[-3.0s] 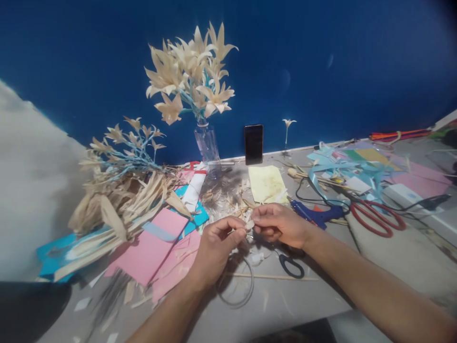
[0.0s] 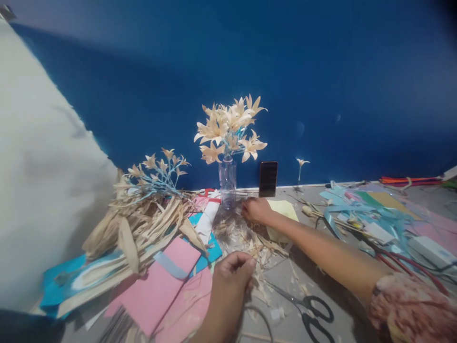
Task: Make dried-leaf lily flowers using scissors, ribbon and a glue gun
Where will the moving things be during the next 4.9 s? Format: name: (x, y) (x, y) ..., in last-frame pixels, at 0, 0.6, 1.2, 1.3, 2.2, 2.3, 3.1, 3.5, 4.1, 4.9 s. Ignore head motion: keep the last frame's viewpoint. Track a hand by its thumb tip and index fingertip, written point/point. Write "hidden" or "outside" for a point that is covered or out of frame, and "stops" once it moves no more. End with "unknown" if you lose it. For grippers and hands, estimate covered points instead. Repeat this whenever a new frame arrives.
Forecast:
small dried-leaf flower bud: hidden (246, 252) (256, 258) (255, 257) (256, 252) (258, 255) (252, 255) (255, 255) stops
thin tying strand: hidden (256, 226) (259, 257) (258, 258) (258, 252) (261, 257) (260, 247) hidden hidden hidden
left hand: (255, 259)/(251, 269) (245, 249)/(241, 259) (254, 255)/(250, 263) (252, 255)/(249, 262) (255, 256)/(249, 266) (257, 257)/(252, 270) (251, 263)/(253, 270) (261, 263)/(252, 265) (257, 257)/(249, 267) (258, 258)/(251, 267)
right hand: (244, 212)/(245, 211) (251, 214)/(256, 225) (259, 257)/(263, 257) (257, 258)/(262, 257) (261, 245)/(264, 245) (264, 242)/(266, 241) (267, 243)/(268, 241) (256, 257)/(260, 258) (258, 263)/(258, 259) (258, 264)/(257, 260)

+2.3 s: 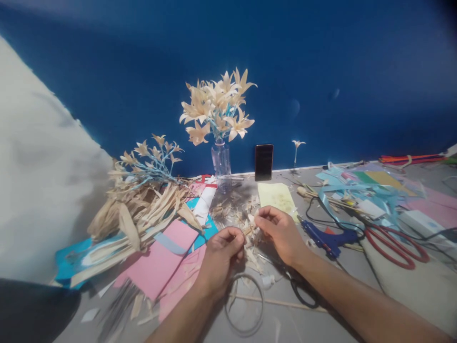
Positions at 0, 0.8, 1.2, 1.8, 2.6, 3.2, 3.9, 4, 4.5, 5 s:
small dried-leaf flower bud: (248, 229) (244, 230) (245, 229) (244, 227) (245, 227) (244, 228) (262, 238) (266, 236) (267, 223) (262, 225)
blue glue gun: (328, 239) (328, 239) (328, 239) (328, 239) (328, 239) (328, 239) (328, 239) (328, 239) (323, 235) (332, 229)
left hand: (246, 230)/(242, 241) (243, 236)/(245, 242) (250, 236)/(243, 238) (247, 230)/(240, 240) (247, 231)/(242, 239) (247, 232)/(240, 239) (267, 244)/(255, 246) (271, 242)/(259, 246) (273, 229)/(262, 233) (265, 231)/(258, 233)
right hand: (253, 217)/(256, 217) (255, 218)/(258, 217) (245, 230)/(250, 231) (246, 235)/(248, 233) (246, 236)/(248, 233) (249, 231)/(252, 233) (325, 270)/(316, 269) (346, 248)/(332, 242) (341, 236)/(321, 224) (338, 241)/(325, 225)

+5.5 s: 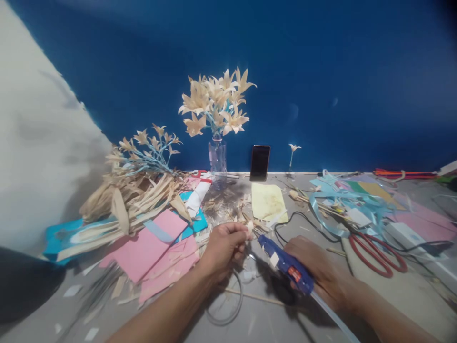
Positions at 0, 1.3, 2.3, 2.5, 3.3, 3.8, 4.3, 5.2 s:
small dried-leaf flower bud: (250, 228) (248, 225) (248, 225) (250, 227) (260, 241) (262, 237) (255, 232) (253, 233)
blue glue gun: (288, 266) (312, 234) (305, 233) stops
left hand: (252, 236)/(248, 234) (253, 233)/(247, 234) (252, 233)/(246, 232) (255, 235)/(249, 235) (264, 248)/(257, 248) (260, 244)/(255, 246) (257, 236)/(251, 240) (257, 241)/(250, 239)
right hand: (293, 276)/(284, 270) (327, 243)/(315, 231) (276, 268)/(280, 268) (276, 263)/(276, 267) (270, 249)/(260, 250) (268, 237)/(268, 247) (263, 236)/(267, 243) (256, 237)/(258, 244)

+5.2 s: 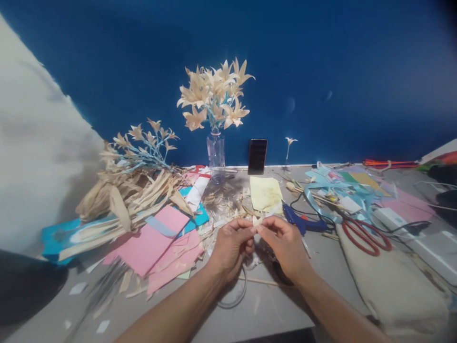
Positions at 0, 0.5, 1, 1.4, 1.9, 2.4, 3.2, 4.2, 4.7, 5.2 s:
left hand: (260, 229)/(253, 228) (255, 225)/(247, 224) (259, 228)/(251, 222) (259, 230)/(257, 231) (257, 226)/(253, 236) (260, 229)/(256, 235) (259, 228)/(254, 234) (261, 230)/(251, 222) (258, 224)/(255, 219) (264, 231)/(258, 233)
right hand: (258, 226)/(260, 233) (258, 226)/(260, 230) (259, 225)/(261, 233) (260, 224)/(263, 233) (267, 219)/(269, 224) (263, 221)/(268, 212) (262, 226)/(264, 215) (261, 225)/(263, 215) (268, 219)/(271, 213) (266, 223)/(268, 215)

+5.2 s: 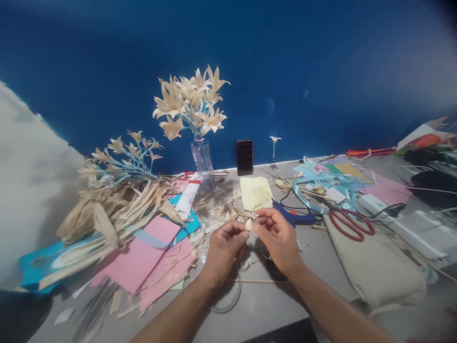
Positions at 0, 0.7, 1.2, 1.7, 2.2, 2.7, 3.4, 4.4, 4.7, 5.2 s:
small dried-leaf flower bud: (248, 226) (237, 219) (236, 216) (243, 220) (244, 226) (242, 227) (235, 219) (175, 254) (176, 245) (193, 239)
left hand: (252, 232)/(247, 235) (238, 222)/(234, 223) (236, 218)/(233, 226) (241, 224)/(238, 229) (243, 230)/(242, 233) (242, 228)/(241, 231) (238, 222)/(232, 228) (180, 260)/(172, 270) (180, 250)/(173, 257) (195, 244)/(189, 252)
right hand: (253, 224)/(256, 216) (278, 207)/(278, 216) (260, 206)/(265, 214) (245, 231)/(244, 227) (248, 229)/(250, 234) (249, 228)/(246, 233) (266, 200)/(268, 209) (258, 250)/(261, 262) (262, 257)/(260, 253) (247, 231)/(248, 235)

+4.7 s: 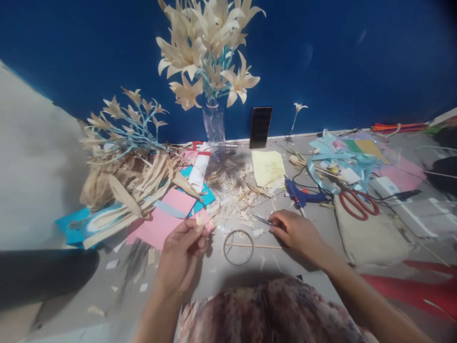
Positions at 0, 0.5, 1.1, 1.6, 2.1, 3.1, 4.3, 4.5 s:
small dried-leaf flower bud: (200, 221) (215, 215) (218, 213) (232, 216) (241, 208) (269, 209) (325, 184) (323, 185)
left hand: (205, 226)/(198, 231) (218, 221)/(211, 226) (222, 217)/(216, 224) (236, 217)/(228, 227) (240, 211)/(235, 216) (244, 215)/(244, 218) (270, 214)/(268, 215) (265, 212)/(266, 213)
right hand: (272, 228)/(271, 225) (260, 206)/(259, 209) (250, 206)/(252, 209) (282, 194)/(280, 198) (268, 215)/(259, 216) (273, 208)/(271, 215) (329, 183)/(323, 192) (327, 184)/(323, 193)

